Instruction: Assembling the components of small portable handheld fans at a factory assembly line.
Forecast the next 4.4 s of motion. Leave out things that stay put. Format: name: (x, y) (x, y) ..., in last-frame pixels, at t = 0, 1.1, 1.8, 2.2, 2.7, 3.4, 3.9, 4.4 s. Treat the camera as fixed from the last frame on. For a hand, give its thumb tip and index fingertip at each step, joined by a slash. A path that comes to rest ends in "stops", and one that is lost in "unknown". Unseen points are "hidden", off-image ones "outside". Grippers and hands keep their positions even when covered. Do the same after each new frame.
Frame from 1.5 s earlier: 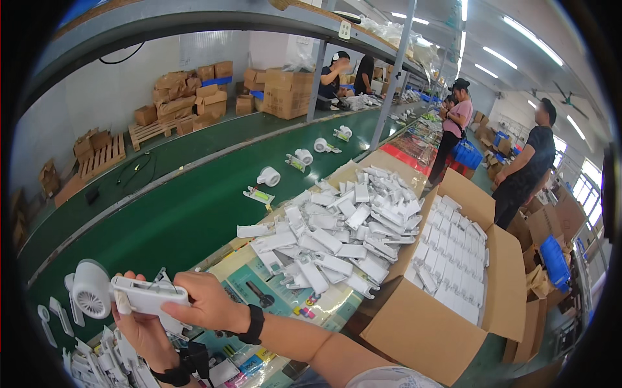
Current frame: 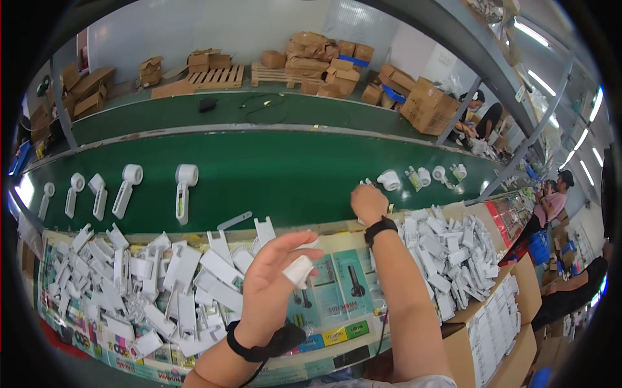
white handheld fan: (367, 188) (284, 247) (298, 281) (332, 258) (333, 282) (328, 251) (242, 223) (260, 230)
left hand: (304, 263)/(305, 236) (230, 220)/(247, 205) (253, 239)/(273, 236) (324, 272)/(330, 266) (330, 288)/(328, 269) (325, 266)/(333, 255) (263, 221)/(268, 203) (262, 225)/(266, 205)
right hand: (358, 196)/(359, 199) (278, 257)/(278, 244) (305, 269)/(303, 221) (372, 229)/(358, 220) (377, 271)/(360, 245) (330, 221)/(320, 208) (278, 233)/(278, 213) (303, 254)/(304, 226)

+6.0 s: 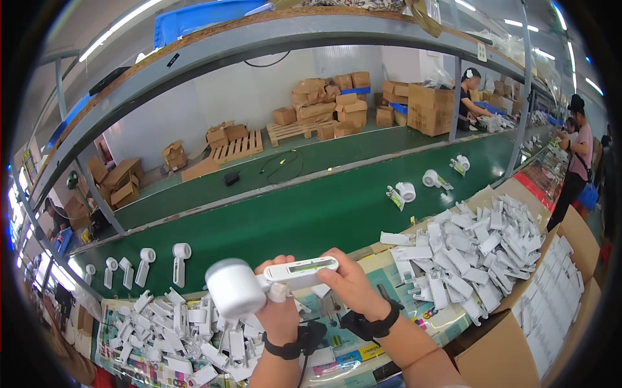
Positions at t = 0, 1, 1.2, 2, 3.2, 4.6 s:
white handheld fan: (269, 279) (231, 241) (178, 261) stops
white handheld fan: (400, 194) (398, 197) (393, 194) (266, 290) (342, 301) (266, 271)
white plastic handle cover: hidden (339, 279) (339, 279) (339, 279) (339, 279) (355, 253)
left hand: (282, 282)/(269, 260) (234, 248)/(226, 246) (271, 231)/(262, 223) (276, 268)/(279, 256) (345, 308)/(342, 296) (285, 268)/(289, 256)
right hand: (321, 270)/(319, 265) (395, 213)/(400, 213) (398, 194)/(399, 195) (334, 299)/(334, 273) (379, 302)/(364, 268) (371, 254)/(375, 238)

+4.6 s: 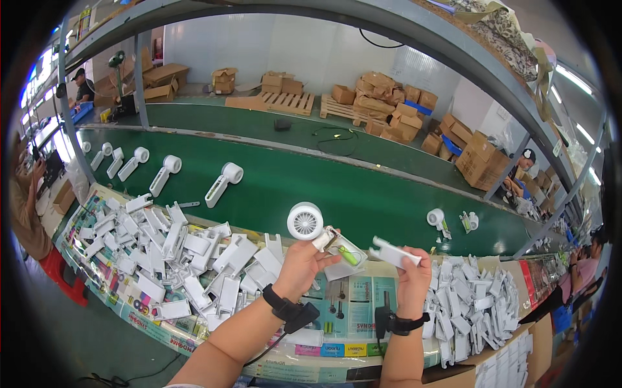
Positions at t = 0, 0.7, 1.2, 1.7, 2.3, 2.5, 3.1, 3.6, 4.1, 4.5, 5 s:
white handheld fan: (324, 236) (322, 246) (328, 252) (328, 248) (350, 247) (352, 249) (354, 261) (355, 302) stops
white plastic handle cover: (394, 254) (350, 259) (361, 266) (354, 265) hidden hidden hidden hidden hidden hidden hidden
left hand: (323, 238)/(329, 228) (332, 253)/(329, 237) (341, 262)/(335, 240) (340, 255)/(337, 240) (344, 260)/(341, 241) (343, 263)/(340, 243) (346, 274)/(342, 255) (346, 309)/(343, 299) stops
right hand: (400, 262)/(410, 249) (360, 265)/(360, 265) (365, 273)/(355, 278) (356, 270)/(348, 279) (337, 273)/(318, 283) (340, 275)/(329, 276) (365, 266)/(367, 253) (355, 306)/(357, 295) stops

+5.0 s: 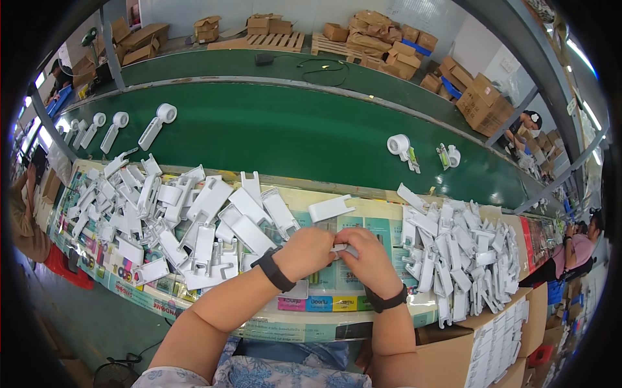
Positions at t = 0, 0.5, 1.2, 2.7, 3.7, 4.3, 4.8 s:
white handheld fan: (340, 248) (340, 256) (335, 260) (349, 229) (345, 230) (329, 238) (285, 212)
white handheld fan: (402, 150) (402, 150) (402, 150) (402, 150) (402, 150) (402, 150) (357, 141)
left hand: (333, 256)/(328, 247) (344, 254)/(341, 245) (344, 248)/(340, 246) (326, 238)/(336, 220) (328, 238)/(333, 223) (323, 247)/(328, 233) (312, 215)/(314, 205)
right hand: (344, 253)/(341, 242) (354, 256)/(352, 242) (353, 256)/(352, 237) (364, 246)/(373, 210) (361, 249)/(369, 212) (362, 209)/(362, 192) (365, 168)/(366, 153)

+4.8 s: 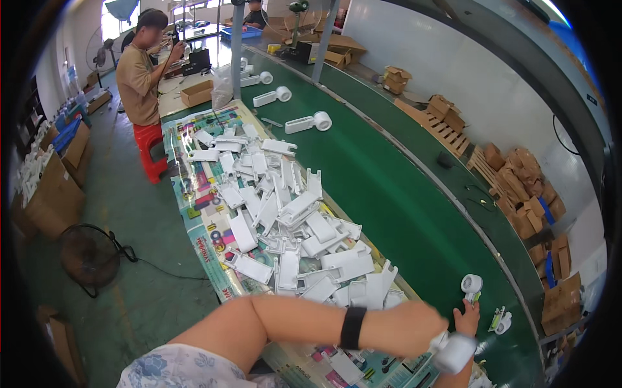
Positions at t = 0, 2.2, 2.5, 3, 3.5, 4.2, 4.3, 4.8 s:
white handheld fan: (442, 347) (364, 171) stops
white handheld fan: (471, 293) (421, 365) (425, 358) (428, 373) outside (435, 283) (433, 288) (441, 309)
white plastic handle cover: (423, 332) (423, 332) (423, 332) (423, 332) (423, 332) (441, 343) (444, 344) (462, 354)
left hand: (421, 339)/(426, 331) (440, 355)/(446, 356) (418, 349)/(418, 351) (405, 371)/(409, 363) (391, 386)/(399, 376) (431, 278)/(440, 280) (429, 282)/(438, 285) (437, 311)/(446, 298)
right hand: (456, 313)/(465, 302) (440, 383)/(471, 380) (452, 360)/(460, 357) (444, 381)/(454, 370) outside/(438, 378) (416, 341)/(421, 319) (414, 343)/(422, 318) (456, 361)/(471, 354)

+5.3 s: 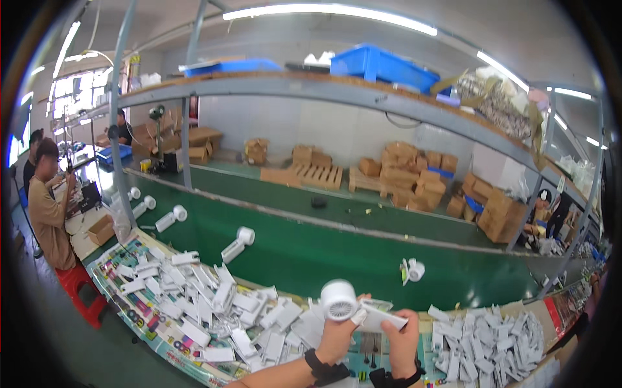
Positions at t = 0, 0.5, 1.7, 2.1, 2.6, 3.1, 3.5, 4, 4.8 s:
white handheld fan: (356, 308) (352, 303) (328, 274) (300, 261) (285, 255) stops
white handheld fan: (412, 271) (412, 271) (412, 271) (412, 271) (396, 260) (412, 302) (399, 319) (387, 341) (365, 341)
left hand: (362, 313)/(361, 298) (361, 314)/(359, 301) (332, 277)/(328, 271) (296, 256)/(294, 254) (327, 248)/(329, 251) (373, 297)/(386, 300) (383, 325)/(392, 323) (374, 349)/(373, 340) (357, 356)/(359, 347)
right hand: (384, 324)/(395, 315) (374, 323)/(391, 305) (362, 344)/(362, 342) (397, 283)/(401, 276) (390, 273)/(393, 253) (419, 301)/(424, 269) (429, 309)/(421, 299) (413, 346)/(404, 321) (384, 353)/(380, 310)

